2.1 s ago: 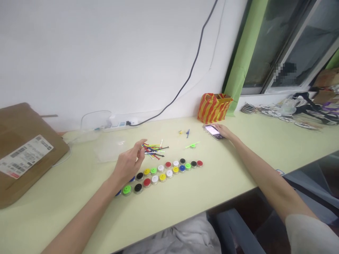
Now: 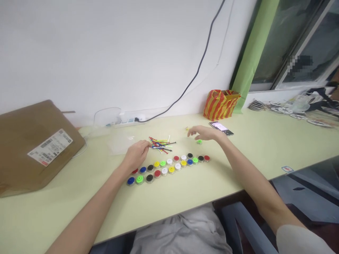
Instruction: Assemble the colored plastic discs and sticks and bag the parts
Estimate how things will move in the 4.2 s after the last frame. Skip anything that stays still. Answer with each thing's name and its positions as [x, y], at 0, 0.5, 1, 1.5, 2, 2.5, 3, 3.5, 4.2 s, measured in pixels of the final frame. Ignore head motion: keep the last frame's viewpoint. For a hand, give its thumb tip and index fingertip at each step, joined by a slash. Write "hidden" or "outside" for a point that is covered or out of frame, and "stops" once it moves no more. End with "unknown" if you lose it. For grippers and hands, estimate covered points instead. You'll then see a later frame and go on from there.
green plastic disc: [199, 142] [182, 143] [161, 145] [159, 147] [158, 150] [173, 136] [196, 146] [195, 154] [194, 155]
green plastic stick: [186, 141] [174, 142] [161, 142] [174, 144] [170, 146] [166, 147] hidden hidden hidden
left hand: [148, 146]/[152, 148] [158, 148]/[161, 146] [158, 152]/[161, 147] [159, 151]/[161, 148] [163, 153]/[156, 152] [161, 149]/[160, 139] [153, 146]/[157, 136] [151, 145]/[157, 136] [150, 145]/[156, 136]
right hand: [195, 140]/[189, 138] [182, 142]/[181, 140] [162, 150]/[161, 148] [168, 142]/[169, 143] [160, 147]/[159, 149] [175, 134]/[174, 136] [199, 144]/[198, 145] [196, 153]/[197, 154] [201, 133]/[191, 129]

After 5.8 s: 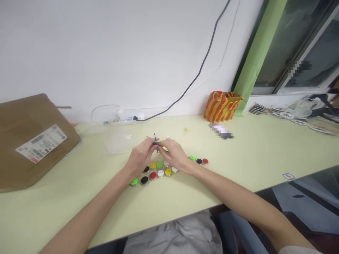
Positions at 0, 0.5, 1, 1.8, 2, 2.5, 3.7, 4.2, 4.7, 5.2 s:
blue plastic disc: [156, 144] [160, 145] [161, 148] [151, 146] [157, 146] [178, 133] [198, 155] stops
blue plastic stick: [155, 138] [161, 146] [166, 150] [168, 143] stops
left hand: [156, 147]/[158, 142] [160, 150]/[161, 144] [160, 151]/[162, 148] [156, 149]/[154, 144] [158, 150]/[156, 143] [157, 149]/[155, 137] [153, 147]/[158, 137] [152, 147]/[156, 136] stops
right hand: [158, 147]/[157, 151] [159, 143]/[164, 145] [160, 145]/[165, 146] [167, 139]/[165, 139] [161, 144]/[158, 145] [179, 133]/[178, 135] [224, 124]/[221, 126] [220, 123]/[217, 124] stops

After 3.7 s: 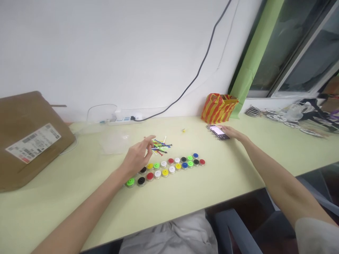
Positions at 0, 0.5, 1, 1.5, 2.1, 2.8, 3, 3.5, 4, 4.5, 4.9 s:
yellow plastic disc: [184, 131] [184, 131] [184, 131] [184, 131] [172, 137] [153, 146] [156, 147] [156, 145] [162, 153] [140, 141] [154, 148]
yellow plastic stick: [185, 131] [185, 131] [185, 131] [185, 131] [171, 136] [148, 142] [155, 143] [157, 144] [164, 145] [171, 137] [155, 145]
left hand: [151, 148]/[155, 138] [150, 147]/[154, 136] [150, 147]/[153, 136] [149, 147]/[153, 136] [147, 150]/[152, 151] [157, 149]/[155, 146] [158, 150]/[157, 151] [159, 152]/[154, 154] [163, 157]/[164, 155] [139, 144]/[140, 144] [158, 154]/[151, 154]
right hand: [221, 126]/[218, 128] [217, 125]/[214, 126] [216, 125]/[215, 127] [216, 123]/[214, 125] [183, 135]/[173, 129] [156, 142]/[152, 144] [158, 148]/[154, 148] [158, 150]/[159, 151] [163, 152]/[165, 151] [171, 140]/[172, 140] [159, 147]/[156, 149]

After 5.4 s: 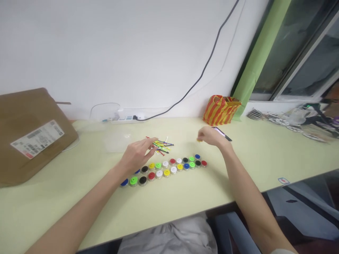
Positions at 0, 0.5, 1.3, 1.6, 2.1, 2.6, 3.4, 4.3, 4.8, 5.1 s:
yellow plastic disc: [199, 140] [204, 155] hidden hidden [203, 157] [203, 157] [203, 157] [203, 157] [203, 152] [198, 147]
left hand: [156, 148]/[159, 141] [152, 146]/[158, 140] [136, 141]/[140, 140] [128, 141]/[132, 139] [123, 139]/[120, 134] [123, 144]/[121, 136] [121, 144]/[128, 135] [128, 143]/[128, 143] stops
right hand: [199, 141]/[200, 142] [205, 157]/[206, 154] [174, 140]/[173, 142] [187, 137]/[179, 135] [192, 137]/[185, 140] [190, 137]/[184, 139] [183, 138]/[178, 138] [202, 153]/[201, 151] [206, 152]/[205, 151] [203, 149]/[201, 150]

